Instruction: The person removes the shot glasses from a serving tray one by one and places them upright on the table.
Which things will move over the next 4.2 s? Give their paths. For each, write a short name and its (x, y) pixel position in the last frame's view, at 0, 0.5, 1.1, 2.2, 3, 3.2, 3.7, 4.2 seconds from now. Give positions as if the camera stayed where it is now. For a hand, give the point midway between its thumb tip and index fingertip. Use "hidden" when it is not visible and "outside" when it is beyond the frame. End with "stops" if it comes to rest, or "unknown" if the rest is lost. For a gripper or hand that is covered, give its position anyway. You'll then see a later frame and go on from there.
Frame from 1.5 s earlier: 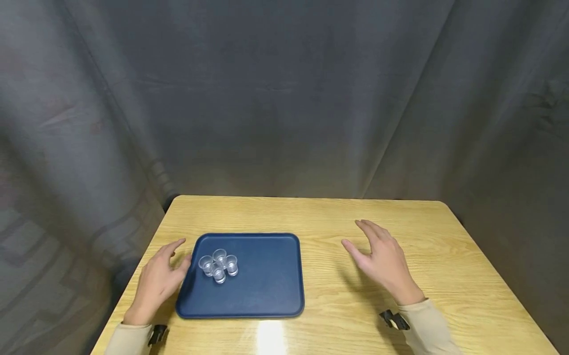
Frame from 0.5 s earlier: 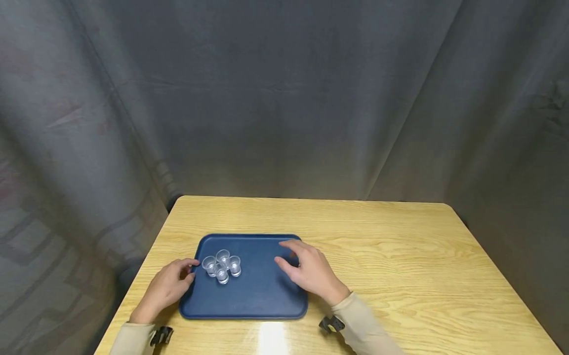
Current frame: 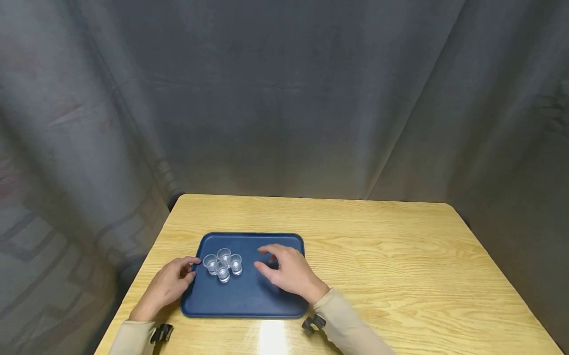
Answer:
clear shot glass: (236, 264) (236, 264) (236, 263) (238, 262) (254, 251) (262, 249) (280, 245) (304, 244)
right hand: (258, 260) (242, 265) (234, 264) (237, 264) (254, 251) (263, 249) (281, 244) (307, 242)

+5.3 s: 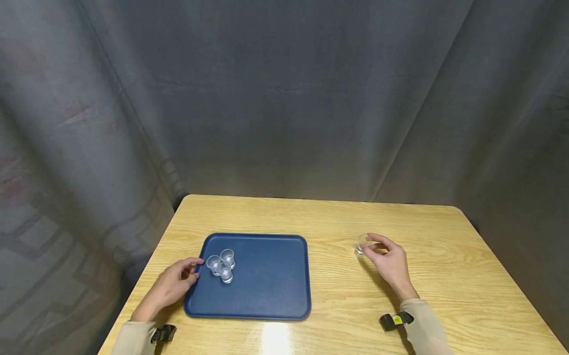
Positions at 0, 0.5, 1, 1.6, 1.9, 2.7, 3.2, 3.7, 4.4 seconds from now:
clear shot glass: (363, 246) (378, 244) stops
right hand: (371, 242) (387, 240) (390, 241) (394, 238) (391, 234) (359, 234) (331, 245) (313, 251) (288, 257)

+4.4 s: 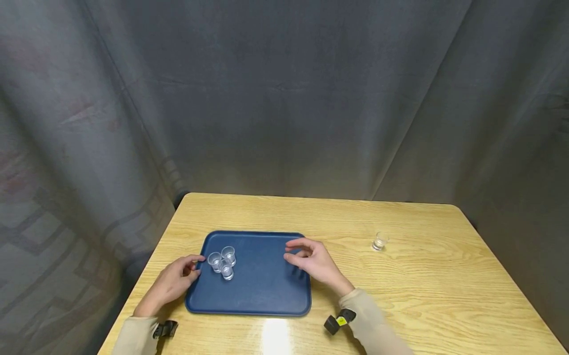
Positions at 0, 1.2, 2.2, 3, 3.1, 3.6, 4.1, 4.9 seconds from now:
clear shot glass: (227, 271) (227, 271) (225, 268) (228, 268) (229, 268) (235, 265) (245, 260) (269, 256)
right hand: (288, 254) (237, 270) (224, 272) (227, 271) (228, 270) (235, 268) (246, 262) (271, 257)

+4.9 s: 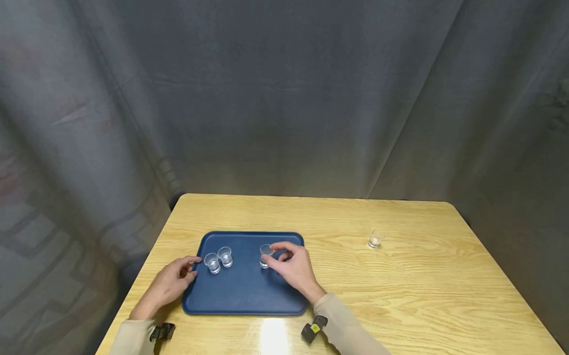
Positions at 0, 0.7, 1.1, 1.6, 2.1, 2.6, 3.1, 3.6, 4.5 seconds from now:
clear shot glass: (267, 255) (307, 251) (326, 246) (355, 234) (383, 221) (392, 228) (388, 237) stops
right hand: (269, 256) (312, 250) (332, 245) (363, 233) (395, 219) (405, 226) (398, 234) stops

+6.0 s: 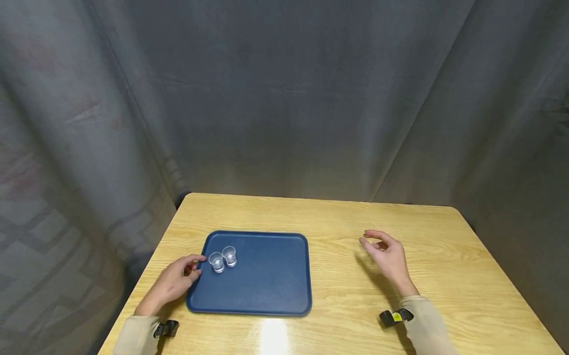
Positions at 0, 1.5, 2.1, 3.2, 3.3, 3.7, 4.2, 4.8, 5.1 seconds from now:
right hand: (368, 238) (319, 248) (304, 250) (269, 252) (265, 253) (247, 256) (236, 255) (231, 256) (230, 256)

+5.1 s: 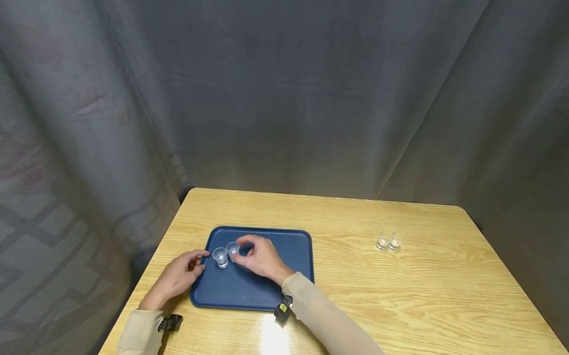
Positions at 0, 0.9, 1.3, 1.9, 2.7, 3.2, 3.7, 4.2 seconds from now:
clear shot glass: (233, 251) (234, 251) (234, 252) (241, 252) (254, 255) (261, 256) (269, 258) (286, 259)
right hand: (234, 252) (234, 253) (234, 254) (241, 253) (255, 255) (262, 257) (271, 258) (289, 260)

